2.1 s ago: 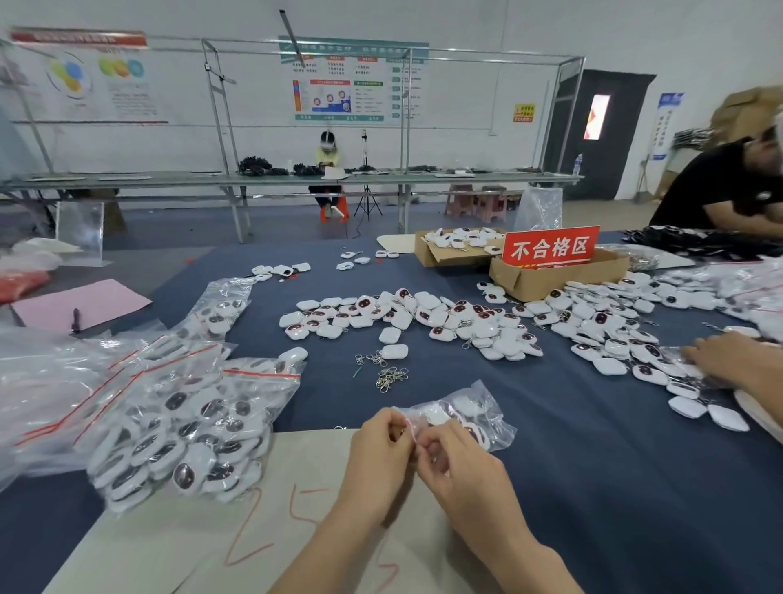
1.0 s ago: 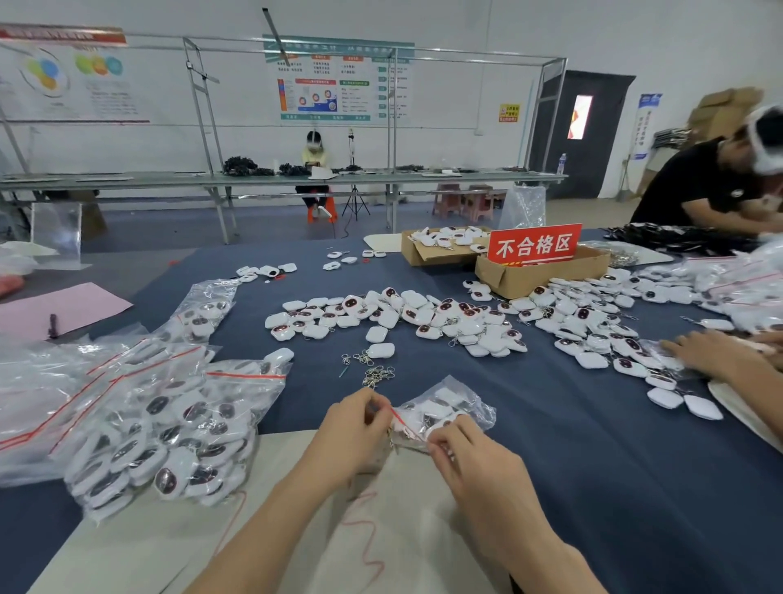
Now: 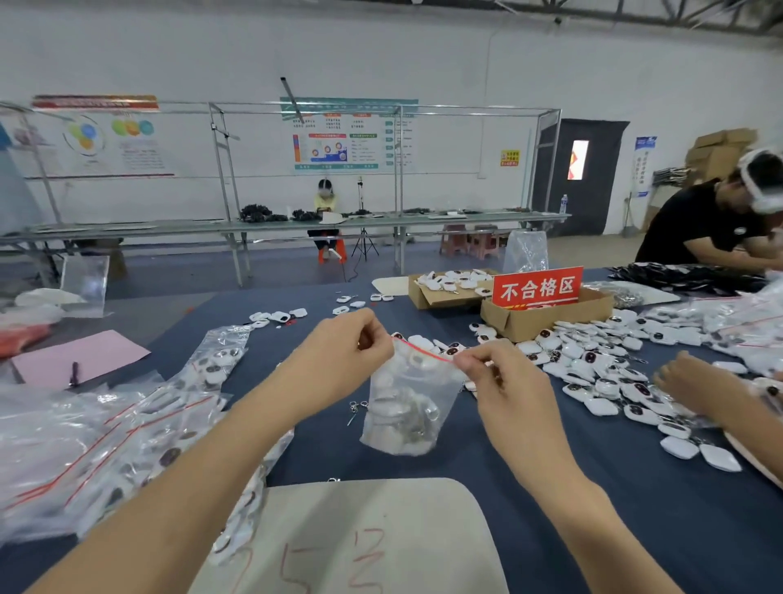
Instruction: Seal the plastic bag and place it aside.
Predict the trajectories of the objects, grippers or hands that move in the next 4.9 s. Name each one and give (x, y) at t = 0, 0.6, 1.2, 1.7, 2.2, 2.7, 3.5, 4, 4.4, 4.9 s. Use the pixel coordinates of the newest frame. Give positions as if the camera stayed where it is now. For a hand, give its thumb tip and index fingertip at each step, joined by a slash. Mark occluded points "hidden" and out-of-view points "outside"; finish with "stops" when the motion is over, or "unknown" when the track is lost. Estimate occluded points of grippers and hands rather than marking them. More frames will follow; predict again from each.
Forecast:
zip bag filled with white remotes: (410, 399) (415, 469) stops
left hand: (385, 337)/(379, 352) (379, 406)/(390, 408) (373, 409)/(384, 409) (372, 408)/(379, 421) (379, 409)/(385, 423) (385, 413)/(393, 422) stops
right hand: (465, 354)/(458, 364) (422, 398)/(412, 401) (409, 396)/(400, 412) (409, 392)/(401, 410) (410, 393)/(398, 412) (407, 394)/(396, 414) (399, 402)/(392, 398) (392, 411)/(386, 422) (393, 413)/(386, 423) (398, 412)/(394, 420)

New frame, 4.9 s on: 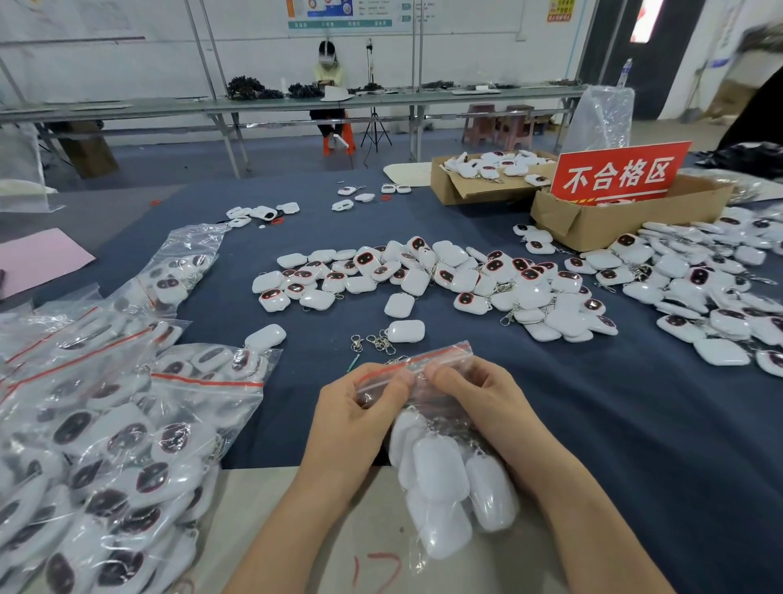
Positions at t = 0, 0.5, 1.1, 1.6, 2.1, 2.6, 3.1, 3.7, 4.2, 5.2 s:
zip bag filled with white remotes: (443, 452) (443, 451) (443, 450) (443, 449) (444, 450) (441, 452) (443, 452) (456, 457) (370, 429) (163, 434)
left hand: (406, 374)/(416, 377) (405, 372)/(414, 374) (405, 371)/(413, 373) (402, 370)/(411, 371) (402, 370)/(410, 370) (428, 358)/(427, 356) (452, 359)/(438, 376) (441, 364)/(424, 386) (260, 415)/(230, 456) outside
right hand: (425, 369)/(417, 380) (429, 364)/(421, 379) (438, 359)/(428, 370) (445, 355)/(438, 371) (452, 348)/(446, 368) (450, 350)/(432, 362) (452, 350)/(452, 368) (466, 324)/(463, 353) (405, 285)/(396, 306) (222, 311)/(212, 298)

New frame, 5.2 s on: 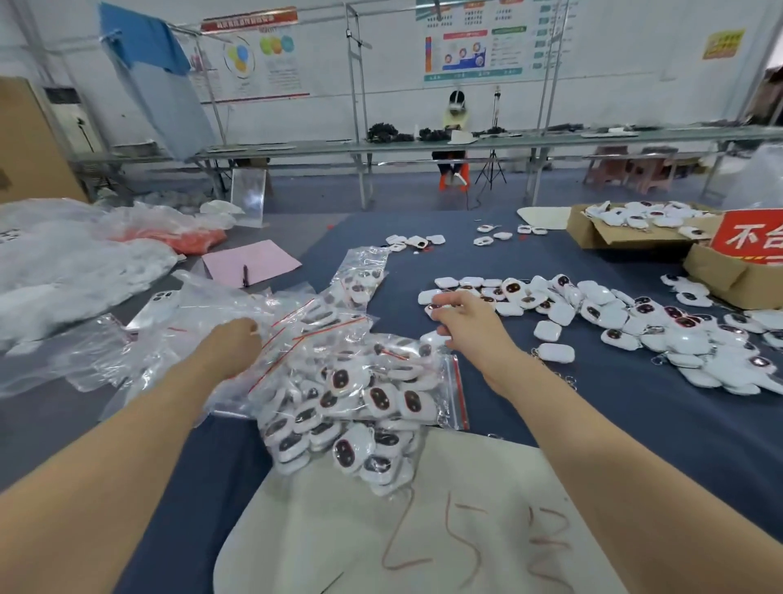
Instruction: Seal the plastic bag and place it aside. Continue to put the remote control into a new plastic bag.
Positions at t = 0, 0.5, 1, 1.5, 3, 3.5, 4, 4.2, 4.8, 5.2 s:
clear zip bag with red strip: hidden (202, 342) (216, 342) (514, 366) (778, 494) (707, 457) (708, 467) (694, 471) (705, 453) (705, 453)
white keychain remote: (555, 353) (555, 353) (555, 353) (555, 353) (555, 353) (555, 353) (555, 353) (555, 353) (581, 361) (569, 387)
left hand: (252, 335)/(251, 341) (250, 342)/(249, 355) (230, 289)/(231, 305) (460, 360)/(458, 361) (629, 429)/(646, 442) (567, 424)/(594, 436) (618, 480)/(606, 435) (558, 370)/(583, 373) (578, 352)/(596, 367) (565, 376)/(590, 392)
right hand: (438, 311)/(430, 302) (445, 306)/(434, 296) (436, 308)/(427, 298) (549, 288)/(501, 321) (630, 424)/(625, 424) (629, 394)/(613, 392) (610, 412)/(596, 422) (615, 412)/(599, 418) (618, 347)/(610, 332) (578, 381)/(568, 365)

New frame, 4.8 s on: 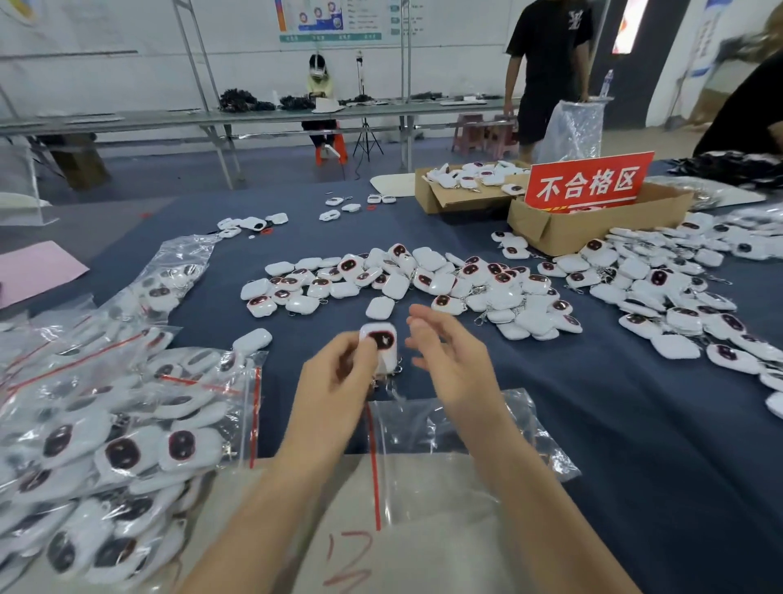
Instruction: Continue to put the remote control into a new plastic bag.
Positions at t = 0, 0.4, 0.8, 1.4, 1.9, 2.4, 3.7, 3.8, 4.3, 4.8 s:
clear zip bag with red strip: (465, 451) (465, 451) (465, 451) (465, 451) (465, 451) (465, 451) (465, 451) (465, 451) (465, 451) (487, 441)
white keychain remote: (378, 347) (369, 379) (372, 379) (378, 374) (381, 373) (388, 368) (374, 383) (374, 383) (354, 391) (391, 443)
left hand: (372, 338)/(390, 351) (363, 367)/(384, 382) (364, 368)/(388, 373) (379, 377)/(396, 366) (380, 380)/(399, 359) (370, 376)/(382, 350) (353, 371)/(371, 362) (355, 373)/(375, 365) (343, 363)/(354, 403) (384, 424)/(393, 426)
right hand: (413, 323)/(405, 308) (379, 368)/(361, 356) (384, 372)/(362, 357) (387, 369)/(372, 350) (389, 367)/(375, 348) (396, 367)/(386, 357) (373, 388)/(370, 367) (373, 384)/(370, 367) (411, 383)/(382, 361) (396, 387)/(377, 380)

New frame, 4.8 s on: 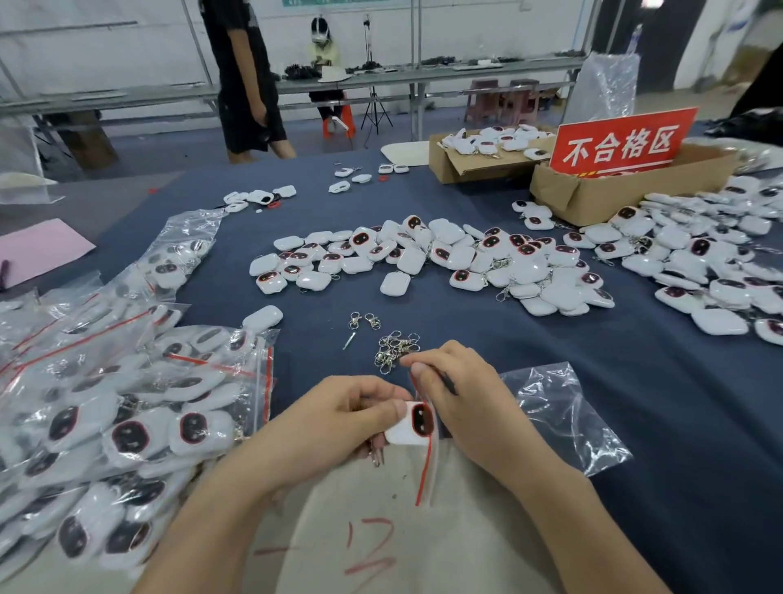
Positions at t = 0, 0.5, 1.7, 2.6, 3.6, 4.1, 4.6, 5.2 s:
white keychain remote: (411, 423) hidden (465, 420) stops
white keychain remote: (395, 283) (395, 283) (404, 276) (396, 351) (402, 348) stops
left hand: (406, 404)/(415, 407) (451, 401)/(450, 383) (392, 273)/(400, 284) (388, 348)/(405, 340) (405, 350)/(410, 339) (402, 360)/(407, 339) (396, 352)/(392, 326) (400, 348)/(399, 341)
right hand: (417, 365)/(397, 358) (432, 344)/(418, 335) (464, 327)/(454, 305) (404, 345)/(391, 339) (412, 339)/(395, 336) (408, 347)/(397, 328) (408, 347)/(401, 321) (412, 349)/(409, 340)

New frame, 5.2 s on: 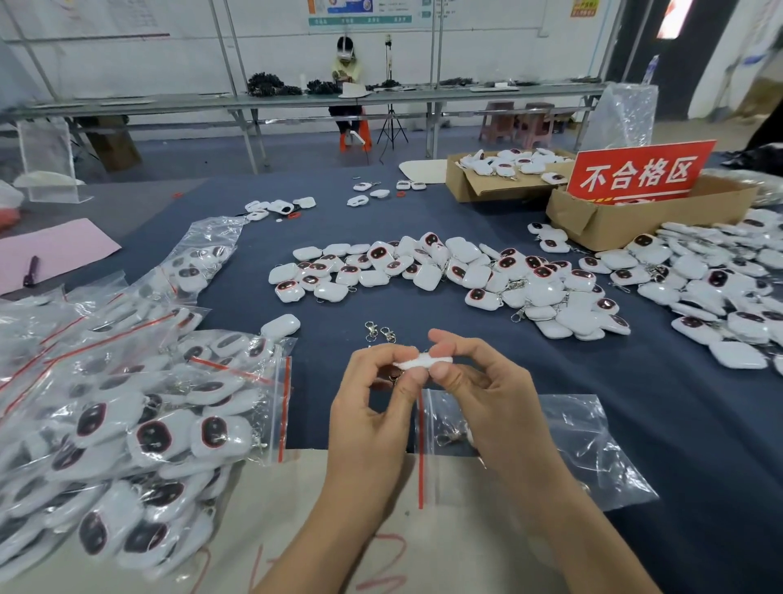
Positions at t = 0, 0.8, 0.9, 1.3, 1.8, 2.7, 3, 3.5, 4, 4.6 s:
clear zip bag with red strip: (533, 451) (533, 451) (533, 451) (533, 451) (533, 451) (533, 451) (533, 451) (537, 442) (527, 440) (479, 430)
white keychain remote: (476, 440) (476, 440) (476, 440) (476, 440) (476, 440) (476, 440) hidden hidden hidden (455, 426)
white keychain remote: (422, 361) (406, 368) (412, 369) (420, 371) (407, 363) (421, 377) (382, 394) (394, 419) (415, 433) (441, 451)
left hand: (420, 365)/(419, 358) (393, 358)/(392, 345) (395, 358)/(406, 349) (420, 372)/(428, 355) (405, 381)/(403, 333) (412, 374)/(423, 348) (367, 385)/(380, 365) (376, 425)/(392, 425) (433, 464)/(452, 465) (387, 400)/(419, 400)
right hand: (430, 366)/(429, 358) (425, 373)/(414, 356) (422, 373)/(415, 351) (418, 380)/(427, 367) (412, 385)/(419, 334) (433, 363)/(426, 353) (467, 378)/(424, 359) (445, 423)/(420, 452) (452, 406)/(436, 437) (477, 325)/(447, 309)

